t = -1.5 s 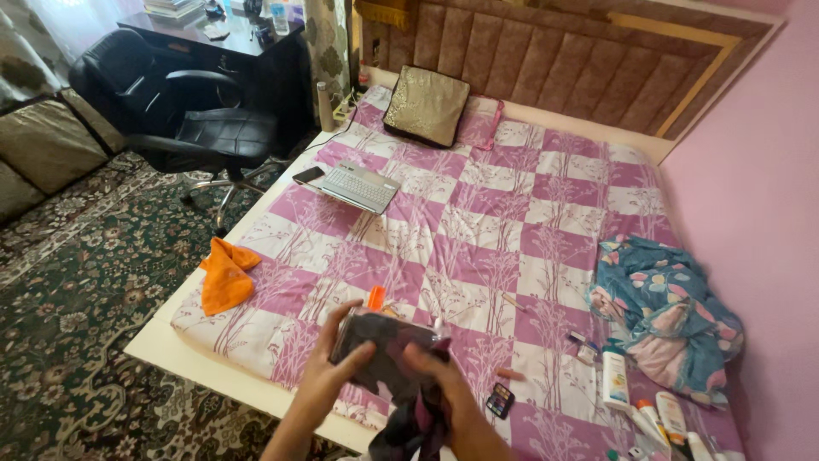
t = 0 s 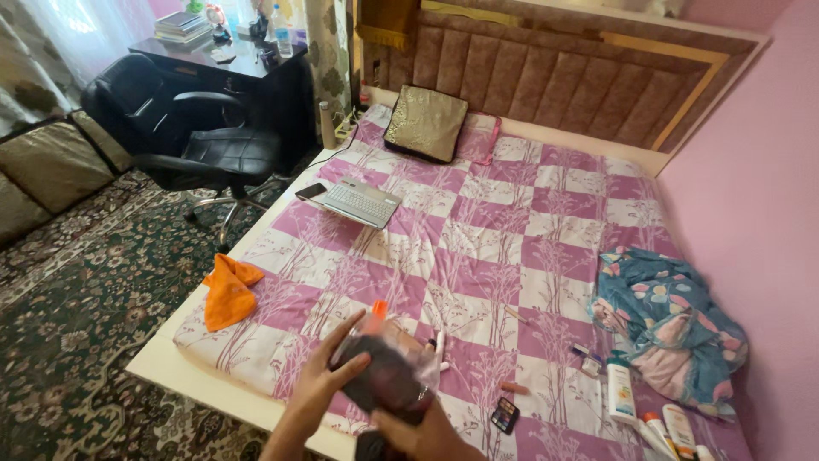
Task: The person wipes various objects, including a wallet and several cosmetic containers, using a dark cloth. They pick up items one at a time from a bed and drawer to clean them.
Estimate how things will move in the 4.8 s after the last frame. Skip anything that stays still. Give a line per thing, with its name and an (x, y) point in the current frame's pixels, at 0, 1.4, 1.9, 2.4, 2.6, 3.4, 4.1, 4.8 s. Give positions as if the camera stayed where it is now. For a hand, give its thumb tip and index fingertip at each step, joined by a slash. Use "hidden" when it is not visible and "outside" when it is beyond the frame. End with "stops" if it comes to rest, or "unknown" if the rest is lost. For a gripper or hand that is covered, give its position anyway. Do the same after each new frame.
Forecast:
dark purple cloth: (384, 384) (447, 383) (418, 377) (383, 345) (368, 310) (353, 322) (399, 363) (403, 350)
clear plastic organizer box: (388, 362) (396, 370) (383, 369) (344, 322) (332, 302) (326, 294) (344, 333) (356, 332)
left hand: (367, 357)/(360, 315) (370, 366)/(386, 381) (399, 387)/(397, 393) (350, 337)/(364, 347) (312, 324)/(335, 324) (295, 312)/(315, 323) (347, 363)/(352, 371) (350, 356)/(384, 327)
right hand: (384, 414)/(385, 371) (457, 346)/(453, 353) (420, 352)/(427, 328) (376, 312)/(373, 282) (342, 365)/(333, 325) (329, 369)/(318, 332) (406, 305)/(408, 279) (398, 386)/(400, 333)

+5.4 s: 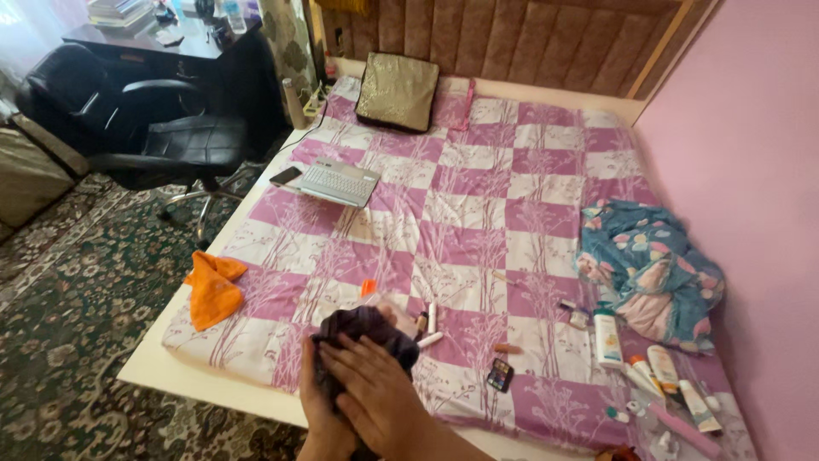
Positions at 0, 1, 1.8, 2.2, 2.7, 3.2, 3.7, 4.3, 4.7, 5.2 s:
dark purple cloth: (362, 339) (357, 333) (420, 342) (334, 366) (329, 350) (321, 364) (370, 338) (381, 347) (398, 330) (372, 347)
clear plastic organizer box: (381, 320) (319, 357) (285, 329) (340, 313) (327, 314) (322, 320) (315, 332) (328, 334) (333, 343) (330, 331)
left hand: (305, 345)/(350, 324) (340, 357)/(357, 336) (302, 337)/(304, 296) (302, 342)/(354, 296) (267, 340)/(338, 309) (263, 347)/(343, 314) (275, 349)/(347, 321) (297, 348)/(358, 324) (289, 346)/(362, 327) (290, 340)/(353, 325)
right hand: (349, 393)/(339, 359) (350, 367)/(360, 311) (432, 374)/(448, 319) (327, 390)/(336, 341) (328, 351)/(348, 332) (317, 387)/(324, 351) (361, 347)/(373, 328) (372, 358)/(388, 348) (382, 343)/(401, 331) (366, 359)/(383, 343)

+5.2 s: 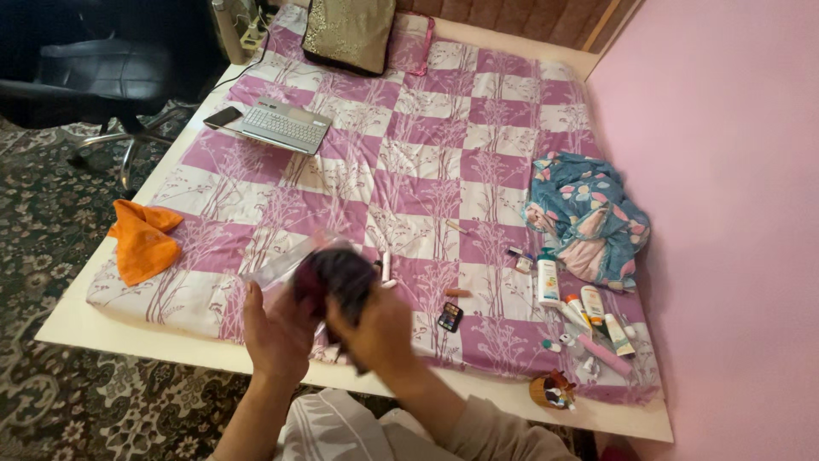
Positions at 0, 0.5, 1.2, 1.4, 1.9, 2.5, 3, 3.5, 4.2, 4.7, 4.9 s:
dark purple cloth: (337, 287) (343, 289) (351, 271) (319, 309) (328, 312) (323, 293) (367, 290) (387, 289) (341, 291) (329, 296) (376, 271)
clear plastic organizer box: (292, 274) (296, 275) (288, 289) (300, 277) (308, 282) (290, 303) (302, 293) (324, 304) (310, 292) (342, 279) (328, 297)
left hand: (250, 283)/(316, 268) (284, 311)/(323, 295) (318, 349)/(336, 315) (319, 344)/(330, 318) (323, 352)/(337, 330) (328, 351)/(332, 343) (318, 360)/(354, 317) (290, 298)/(325, 273) (295, 311)/(320, 290) (314, 317)/(335, 319) (320, 325)/(345, 297)
right hand: (330, 299)/(347, 283) (329, 316)/(334, 272) (343, 277)/(348, 248) (321, 304)/(331, 281) (336, 298)/(347, 279) (329, 281)/(332, 266) (370, 285)/(360, 266) (380, 311)/(387, 261) (352, 295)/(363, 259) (340, 312)/(344, 286) (373, 281)/(383, 259)

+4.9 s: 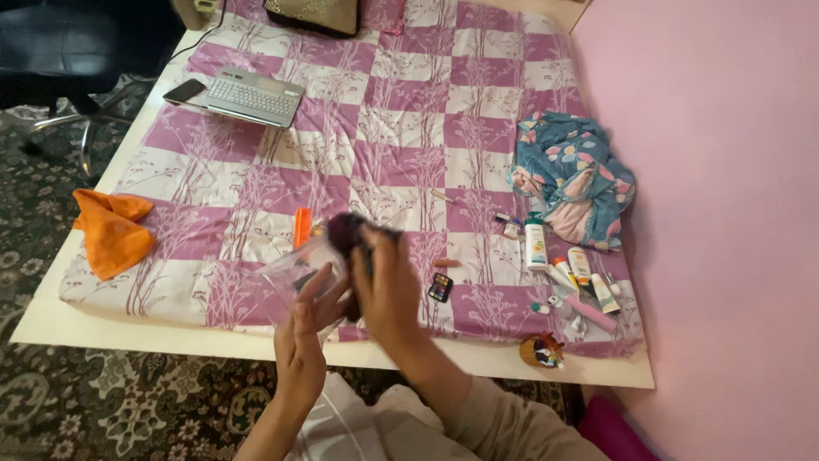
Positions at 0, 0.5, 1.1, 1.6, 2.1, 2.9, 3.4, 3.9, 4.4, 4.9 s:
dark purple cloth: (353, 250) (316, 274) (386, 243) (358, 270) (254, 248) (381, 334) (389, 378) (399, 400) (395, 389) (396, 383)
clear plastic organizer box: (305, 279) (332, 248) (322, 286) (317, 270) (255, 223) (226, 254) (237, 288) (235, 298) (244, 284) (239, 278)
left hand: (297, 308)/(324, 278) (290, 299)/(316, 277) (311, 321)/(337, 291) (307, 318)/(328, 291) (211, 258)/(246, 236) (252, 275)/(252, 252) (247, 301)/(254, 288) (250, 289)/(247, 284) (263, 288)/(247, 275) (266, 289)/(246, 271)
right hand: (351, 260)/(360, 236) (318, 293)/(315, 263) (374, 253)/(379, 226) (354, 284)/(355, 258) (254, 268)/(253, 243) (397, 308)/(398, 313) (402, 355)/(403, 362) (412, 373)/(414, 387) (406, 365)/(406, 376) (408, 360)/(409, 369)

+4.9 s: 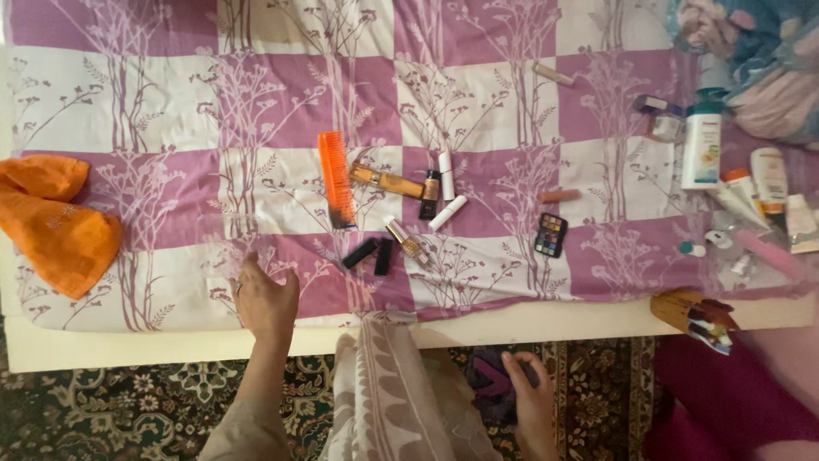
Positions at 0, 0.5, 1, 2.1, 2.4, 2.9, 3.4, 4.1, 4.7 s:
dark purple cloth: (495, 387) (496, 344) (452, 319) (369, 425) (331, 423) (307, 415) (302, 409) (284, 404) (285, 399)
orange and black comb: (337, 179) (337, 179) (337, 179) (337, 179) (328, 182) (309, 205) (70, 283) (173, 242) (196, 243)
left hand: (290, 271)/(252, 252) (412, 283)/(408, 263) (469, 319)/(444, 275) (371, 423)/(366, 400) (333, 429)/(323, 405) (309, 416)/(299, 392) (302, 408)/(295, 385) (286, 404)/(275, 380) (287, 399)/(275, 374)
right hand: (508, 356)/(507, 363) (508, 326)/(516, 327) (487, 282)/(457, 279) (363, 239)/(365, 222) (346, 232)/(357, 203) (376, 221)/(388, 210) (247, 269)/(241, 262) (237, 251)/(228, 220) (269, 247)/(253, 208)

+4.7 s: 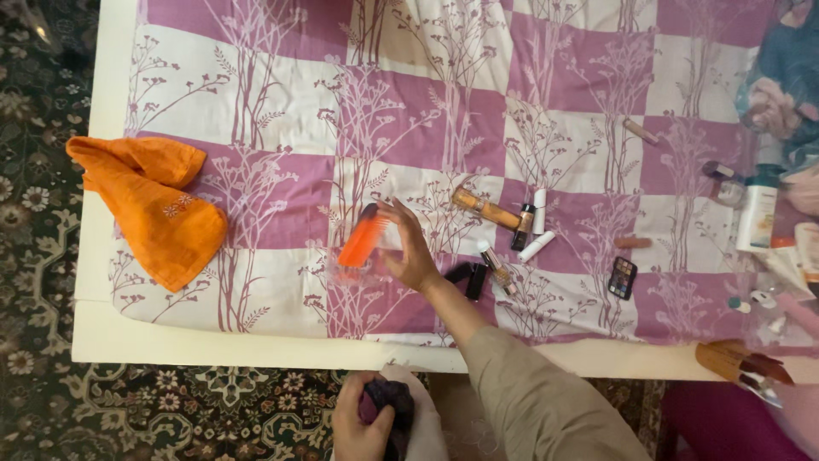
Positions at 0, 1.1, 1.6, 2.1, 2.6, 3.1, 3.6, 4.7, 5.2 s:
dark purple cloth: (386, 407) (425, 340) (606, 362) (723, 358) outside outside outside (609, 377) outside
tall amber spray bottle: (486, 209) (458, 237) (591, 286) (678, 333) (716, 263) (704, 384) hidden outside (776, 425)
left hand: (386, 407)/(377, 380) (438, 306)/(403, 256) (617, 298)/(585, 266) (710, 295)/(659, 187) (711, 322)/(689, 214) (722, 365)/(677, 252) (648, 330)/(613, 236) outside (773, 397)/(797, 393)
right hand: (381, 251)/(380, 211) (456, 267)/(461, 234) (663, 331)/(629, 284) (762, 362)/(773, 287) outside outside outside (680, 312)/(613, 285) outside

